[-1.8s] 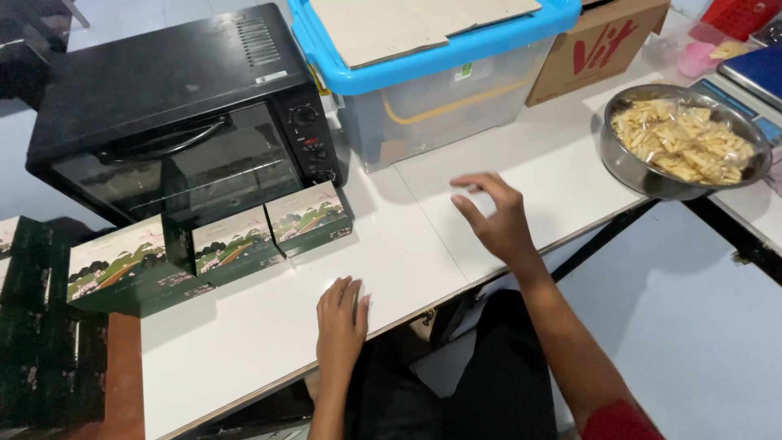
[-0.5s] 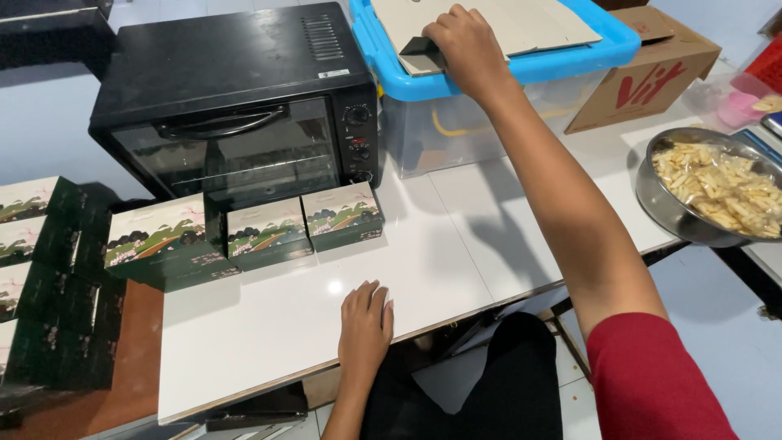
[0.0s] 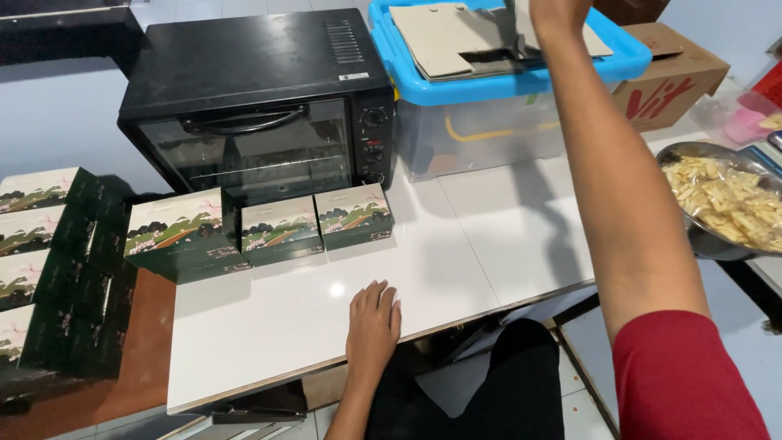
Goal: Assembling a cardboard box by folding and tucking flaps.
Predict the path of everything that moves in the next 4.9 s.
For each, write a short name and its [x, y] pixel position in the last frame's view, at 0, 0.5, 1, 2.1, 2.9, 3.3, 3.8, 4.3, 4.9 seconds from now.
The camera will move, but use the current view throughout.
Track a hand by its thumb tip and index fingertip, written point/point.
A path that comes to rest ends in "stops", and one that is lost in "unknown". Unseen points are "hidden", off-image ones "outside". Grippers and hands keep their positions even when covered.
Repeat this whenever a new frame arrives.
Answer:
green printed cardboard box blank: [532, 32] [566, 31] [611, 30] [529, 263] [505, 258] [509, 264] [507, 269] [493, 274] [484, 273]
left hand: [396, 304]/[395, 290] [393, 305]/[392, 292] [396, 304]/[394, 290] [479, 332]/[486, 324] [471, 336]/[492, 307] [478, 327]/[495, 310] [467, 310]/[462, 308] [460, 284]/[466, 275] [465, 296]/[461, 270]

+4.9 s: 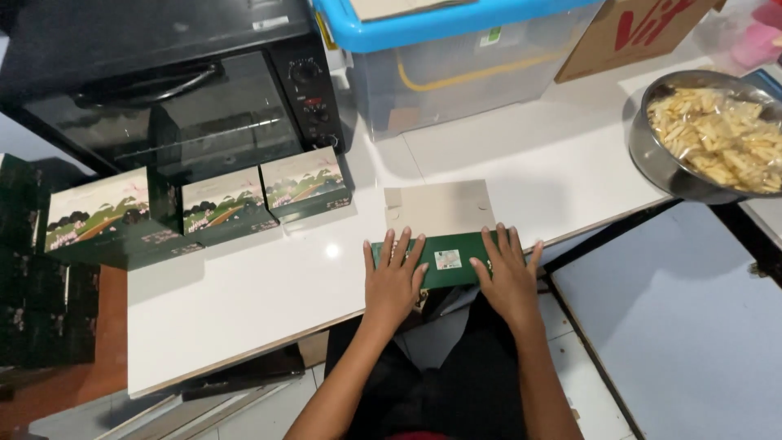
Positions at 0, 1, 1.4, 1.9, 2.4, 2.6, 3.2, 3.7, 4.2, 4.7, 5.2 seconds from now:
green printed cardboard box blank: [442, 238] [453, 243] [508, 236] [515, 215] [489, 208] [475, 208] [473, 207] [468, 221] [455, 218] [443, 214] [446, 219]
left hand: [426, 263]/[423, 236] [364, 240]/[379, 235] [422, 256]/[417, 241] [433, 272]/[442, 250] [451, 322]/[481, 295] [446, 297]/[459, 286] [446, 265]/[450, 240] [427, 299]/[443, 278] [422, 246]/[409, 254] [422, 248]/[416, 224] [448, 257]/[435, 229]
right hand: [472, 259]/[483, 230] [512, 236]/[507, 243] [552, 156]/[526, 156] [476, 240]/[484, 214] [447, 200]/[456, 174] [446, 197]/[439, 184] [442, 302]/[447, 266] [515, 285]/[506, 280] [507, 234]/[529, 214] [438, 242]/[437, 218] [460, 250]/[470, 224]

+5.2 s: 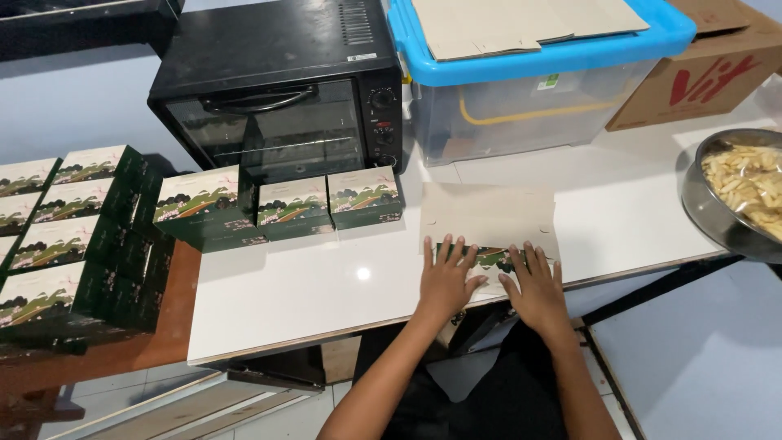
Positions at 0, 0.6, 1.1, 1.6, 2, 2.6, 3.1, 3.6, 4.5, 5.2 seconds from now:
green printed cardboard box blank: [489, 240] [537, 240] [520, 254] [537, 257] [542, 260] [541, 251] [540, 249] [540, 245] [544, 249] [516, 243]
left hand: [487, 275]/[476, 247] [509, 275]/[537, 242] [459, 290]/[466, 286] [464, 317]/[469, 312] [481, 334]/[466, 307] [451, 290]/[463, 287] [471, 302]/[477, 281] [473, 306]/[476, 278] [513, 311]/[519, 271] [495, 292]/[499, 278]
right hand: [499, 271]/[510, 249] [530, 278]/[543, 272] [461, 334]/[475, 301] [534, 312]/[513, 273] [518, 314]/[502, 277] [490, 301]/[490, 296] [487, 279]/[479, 276] [528, 304]/[508, 283] [517, 299]/[520, 280] [547, 265]/[553, 240]

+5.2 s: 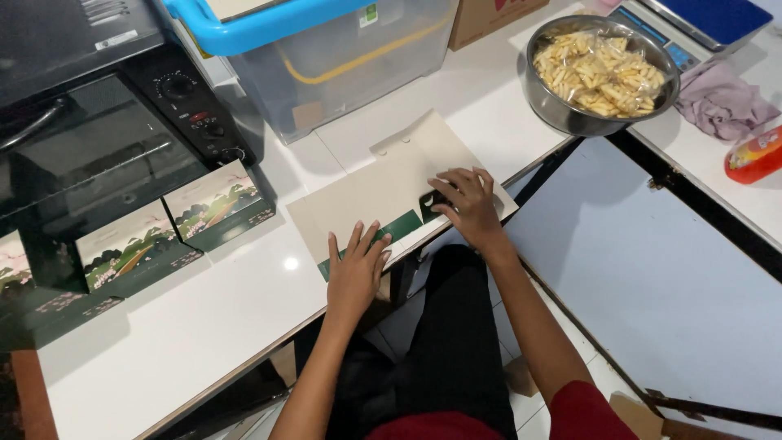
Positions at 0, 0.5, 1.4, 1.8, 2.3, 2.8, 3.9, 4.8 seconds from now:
green printed cardboard box blank: [397, 198] [395, 197] [386, 199] [387, 197] [384, 199] [382, 197] stops
left hand: [391, 255]/[392, 238] [398, 254]/[395, 228] [387, 270]/[380, 237] [386, 270]/[379, 237] [413, 231]/[398, 190] [404, 212]/[398, 190] [357, 236]/[343, 202] [352, 214]/[324, 177]
right hand: [434, 206]/[430, 182] [406, 214]/[405, 189] [480, 192]/[460, 181] [465, 189]/[438, 166] [416, 205]/[419, 177] [401, 213]/[416, 175] [369, 225]/[401, 177] [368, 224]/[401, 179]

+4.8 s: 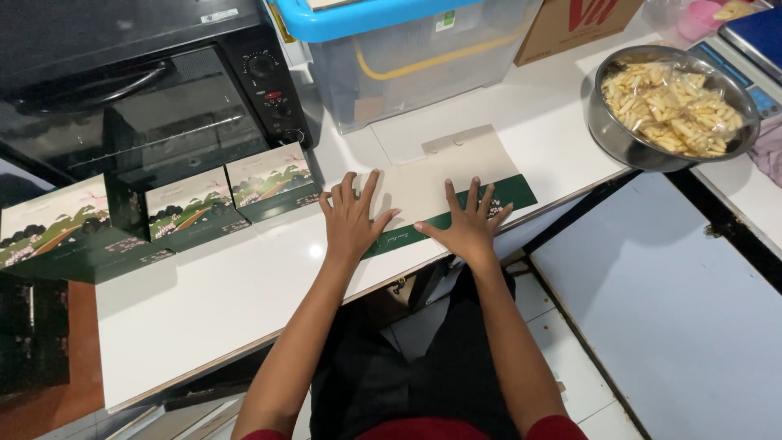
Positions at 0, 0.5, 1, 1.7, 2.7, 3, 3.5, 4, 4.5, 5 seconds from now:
left hand: [397, 210]/[377, 170] [409, 225]/[386, 194] [418, 212]/[396, 171] [419, 224]/[390, 194] [442, 211]/[407, 174] [438, 181]/[411, 156] [431, 180]/[414, 146] [442, 193]/[439, 181] [460, 211]/[451, 182] [469, 204]/[447, 184]
right hand: [412, 222]/[450, 183] [411, 223]/[449, 182] [410, 225]/[449, 183] [411, 224]/[447, 182] [436, 209]/[448, 177] [435, 212]/[449, 181] [436, 215]/[451, 182] [435, 215]/[449, 183] [456, 218]/[454, 195] [480, 166]/[487, 149]

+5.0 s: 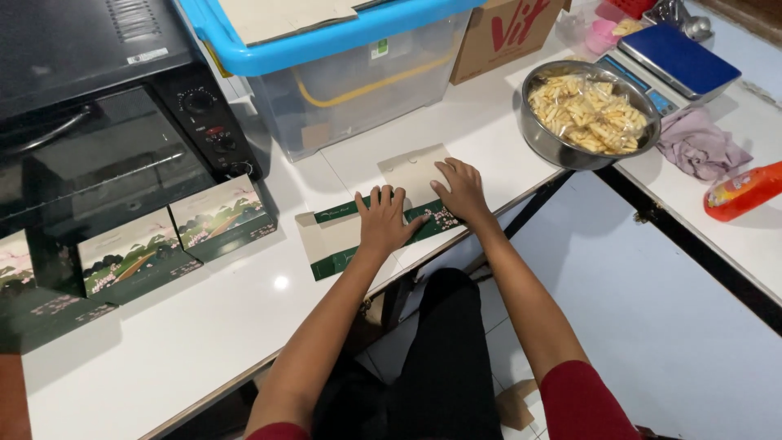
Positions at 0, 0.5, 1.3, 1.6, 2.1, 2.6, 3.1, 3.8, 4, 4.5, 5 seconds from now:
green printed cardboard box blank: [393, 214] [393, 213] [391, 221] [389, 220] [387, 224] [387, 224] [387, 224] [389, 227] [386, 238] [385, 241] [380, 243]
left hand: [424, 218]/[401, 201] [430, 215]/[402, 175] [431, 220]/[420, 190] [429, 218]/[428, 200] [429, 221]/[429, 204] [429, 222]/[429, 204] [427, 217]/[427, 197] [404, 309]/[397, 267] [407, 319]/[420, 282] [409, 291]/[410, 269] [366, 311]/[355, 290]
right hand: [431, 180]/[435, 164] [391, 159]/[390, 152] [418, 158]/[424, 172] [405, 142]/[415, 140] [422, 178]/[452, 195] [426, 185]/[424, 173] [426, 202]/[426, 178] [469, 260]/[469, 254] [459, 309]/[458, 302] [430, 326]/[448, 292] [403, 294]/[409, 279]

